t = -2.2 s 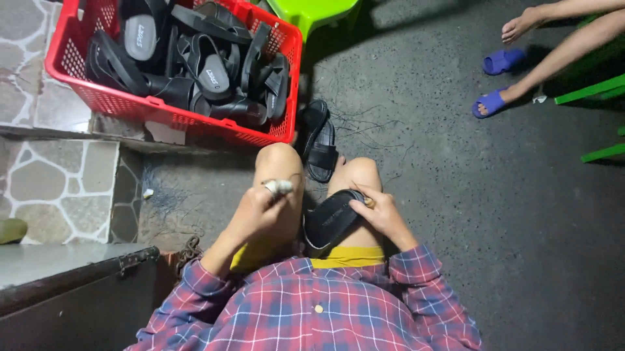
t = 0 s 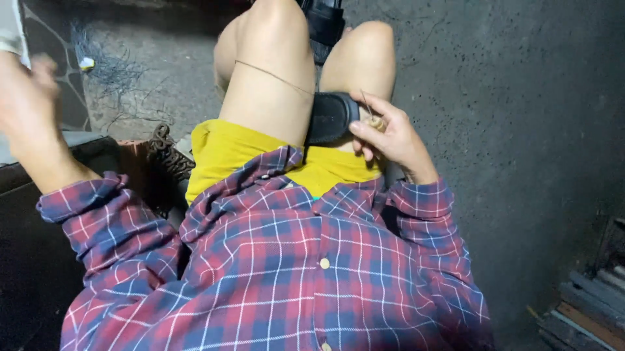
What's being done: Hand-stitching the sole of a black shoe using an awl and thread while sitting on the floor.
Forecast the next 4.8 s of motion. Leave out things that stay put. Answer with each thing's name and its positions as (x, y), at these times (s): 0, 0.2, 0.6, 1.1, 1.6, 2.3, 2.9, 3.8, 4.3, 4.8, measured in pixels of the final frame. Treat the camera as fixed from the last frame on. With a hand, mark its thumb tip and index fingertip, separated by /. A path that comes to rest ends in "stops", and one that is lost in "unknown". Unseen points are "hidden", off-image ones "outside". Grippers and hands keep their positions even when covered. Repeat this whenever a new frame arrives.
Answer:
black rubber sandal: (330, 118) (324, 113) (322, 98) (318, 117) (326, 115) (334, 120) (338, 126) (334, 120) (333, 121) (337, 126)
wooden-handled awl: (375, 122) (386, 114) (364, 102) (362, 134) (348, 130) (347, 132) (349, 137) (353, 138) (350, 139) (389, 152)
black stitching thread: (275, 76) (267, 74) (256, 87) (259, 116) (228, 113) (228, 113) (228, 113) (234, 115) (235, 124) (236, 119)
left hand: (45, 58)/(22, 57) (189, 41)/(167, 20) (344, 129)/(333, 121) (105, 67)/(99, 66) (326, 146)/(327, 89) (335, 147)/(340, 100) (341, 152)/(335, 116) (309, 152)/(305, 149) (321, 138)/(315, 132) (318, 125)/(315, 116)
right hand: (353, 128)/(350, 94) (363, 122)/(355, 91) (338, 106)/(326, 83) (373, 143)/(356, 125) (362, 148)/(340, 128) (366, 147)/(347, 134) (360, 148)/(347, 139) (360, 148)/(349, 138) (361, 149)/(346, 138) (416, 171)/(388, 146)

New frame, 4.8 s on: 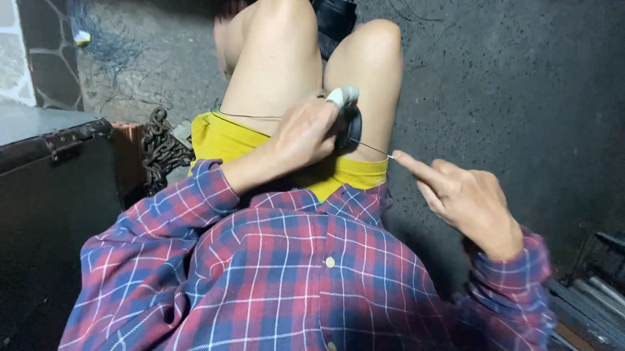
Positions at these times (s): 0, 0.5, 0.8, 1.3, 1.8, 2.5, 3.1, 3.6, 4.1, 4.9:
black rubber sandal: (348, 129) (348, 121) (344, 120) (351, 118) (356, 125) (350, 115) (341, 124) (341, 124) (341, 124) (339, 137)
wooden-handled awl: (398, 160) (395, 164) (368, 177) (375, 172) (381, 160) (388, 145) (387, 139) (414, 147) (370, 142) (367, 144)
black stitching thread: (252, 117) (273, 114) (266, 116) (274, 118) (268, 114) (262, 108) (277, 82) (273, 85) (286, 109) (258, 98)
left hand: (329, 127)/(327, 117) (344, 154)/(341, 145) (346, 148)/(338, 154) (344, 144)/(341, 148) (346, 142)/(339, 148) (342, 135)/(338, 133) (386, 15)/(382, 25) (348, 165)/(352, 166) (245, 40)/(232, 26) (363, 133)/(344, 117)
right hand: (424, 180)/(399, 153) (367, 153)/(369, 149) (354, 171)/(351, 171) (369, 171)/(367, 160) (427, 146)/(418, 132) (373, 140)/(377, 135) (357, 142)/(361, 149) (410, 142)/(393, 130) (387, 163)/(368, 137) (387, 159)/(366, 146)

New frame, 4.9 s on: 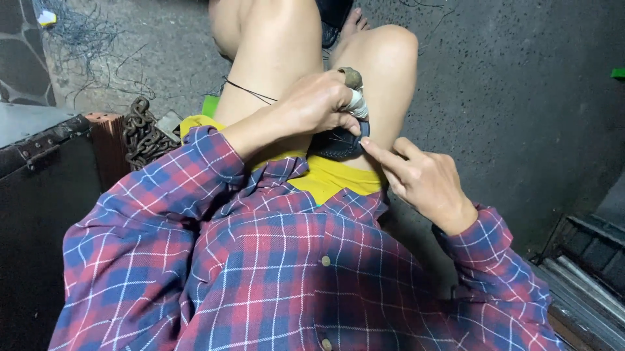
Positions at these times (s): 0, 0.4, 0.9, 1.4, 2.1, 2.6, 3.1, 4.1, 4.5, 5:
black rubber sandal: (339, 139) (336, 143) (356, 148) (353, 132) (347, 145) (342, 130) (344, 132) (347, 132) (341, 144) (341, 144)
wooden-handled awl: (367, 145) (362, 149) (371, 163) (368, 162) (401, 179) (399, 180) (369, 175) (396, 168) (393, 158) (385, 157)
black stitching thread: (254, 94) (254, 94) (254, 94) (261, 118) (249, 116) (257, 110) (251, 111) (261, 105) (372, 165) (375, 154)
left hand: (363, 134)/(343, 117) (358, 137)/(343, 120) (356, 150)/(343, 140) (348, 170)/(352, 171) (341, 148)/(347, 126) (341, 165)/(329, 161) (341, 150)/(335, 160) (337, 150)/(323, 148) (329, 101)/(332, 109) (391, 34)/(381, 48)
right hand: (388, 162)/(366, 147) (368, 161)/(356, 151) (373, 177)/(365, 165) (371, 171)/(362, 158) (428, 200)/(406, 175) (375, 167)/(376, 163) (367, 179)/(362, 170) (377, 166)/(387, 143) (363, 164)/(364, 159) (355, 167)/(357, 159)

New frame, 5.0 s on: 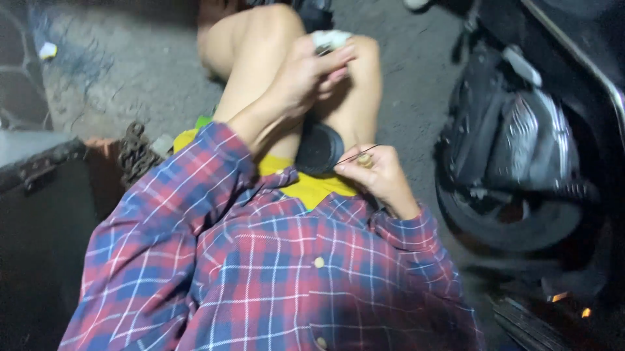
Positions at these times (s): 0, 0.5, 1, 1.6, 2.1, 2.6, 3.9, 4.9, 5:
black rubber sandal: (319, 148) (319, 148) (319, 148) (322, 157) (323, 157) (323, 158) (308, 126) (318, 135) (318, 138)
wooden-handled awl: (364, 159) (404, 153) (368, 158) (350, 159) (350, 160) (348, 161) (350, 169) (338, 167) (355, 172)
black stitching thread: (354, 156) (358, 160) (253, 123) (236, 119) (236, 119) (236, 119) (222, 148) (230, 135) (232, 135)
left hand: (355, 46)/(348, 59) (320, 177)/(324, 172) (101, 52)/(63, 50) (340, 146)/(328, 136) (347, 153)/(326, 138) (338, 146)/(323, 137) (309, 181)/(309, 174) (319, 167)/(322, 144) (322, 161)/(321, 143)
right hand: (337, 169)/(338, 162) (381, 152)/(374, 145) (373, 167)/(364, 142) (370, 174)/(350, 160) (371, 177)/(349, 165) (357, 172)/(343, 163) (351, 178)/(346, 165) (354, 183)/(334, 167) (374, 194)/(350, 171)

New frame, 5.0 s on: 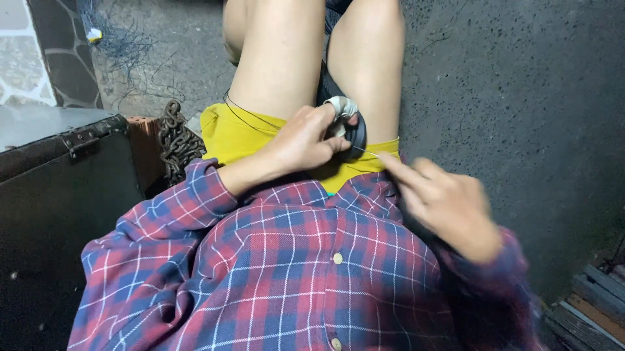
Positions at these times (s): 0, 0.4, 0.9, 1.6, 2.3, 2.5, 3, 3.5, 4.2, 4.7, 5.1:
black rubber sandal: (345, 119) (346, 110) (343, 107) (341, 112) (338, 134) (338, 134) (338, 134) (338, 134) (344, 120) (344, 127) (339, 133)
wooden-handled awl: (383, 158) (414, 174) (379, 178) (602, 180) (391, 154) (386, 152) (407, 161) (371, 150) (368, 150) (365, 152) hidden
black stitching thread: (252, 116) (266, 108) (263, 106) (353, 159) (359, 157) (274, 88) (277, 89) (276, 92) (266, 85) stops
left hand: (348, 145)/(348, 125) (330, 155)/(323, 150) (353, 154)/(333, 151) (335, 129)/(342, 118) (342, 62)/(346, 70) (399, 29)/(394, 44) (357, 169)/(362, 164) (182, 44)/(151, 51) (354, 163)/(361, 119) (356, 165)/(359, 124) (355, 171)/(353, 145)
right hand: (404, 184)/(378, 157) (388, 172)/(393, 154) (356, 170)/(355, 169) outside (361, 156)/(363, 162) (356, 153)/(358, 160) (377, 167)/(379, 163) (389, 169)/(372, 146) (390, 171)/(366, 152) (381, 165)/(363, 155) (378, 169)/(361, 153)

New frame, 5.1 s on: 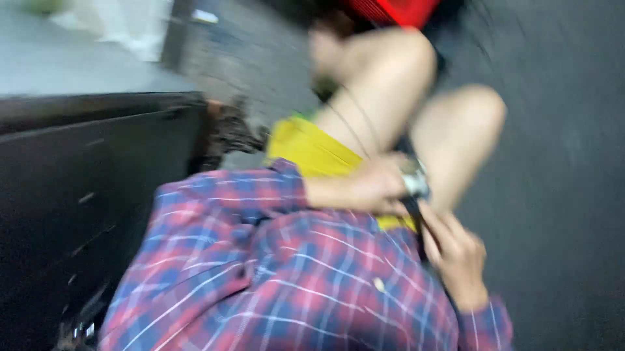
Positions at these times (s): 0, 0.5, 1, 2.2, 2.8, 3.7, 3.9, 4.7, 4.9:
black rubber sandal: (414, 180) (399, 154) (409, 160) (417, 164) (416, 163) (425, 154) (418, 154) stops
black stitching thread: (356, 119) (356, 119) (356, 119) (368, 111) (365, 110) (379, 117) (368, 112) stops
left hand: (419, 217)/(420, 194) (404, 212)/(425, 190) (406, 195)/(402, 183) (405, 185)/(403, 179) (401, 180)/(402, 175) (409, 200)/(415, 200) (408, 185)/(409, 180) (401, 180)/(397, 181) (379, 187)/(380, 183)
right hand: (427, 224)/(420, 204) (416, 218)/(421, 205) (419, 211)/(420, 198) (429, 203)/(432, 191) (430, 206)/(429, 190) (426, 208)/(422, 196) stops

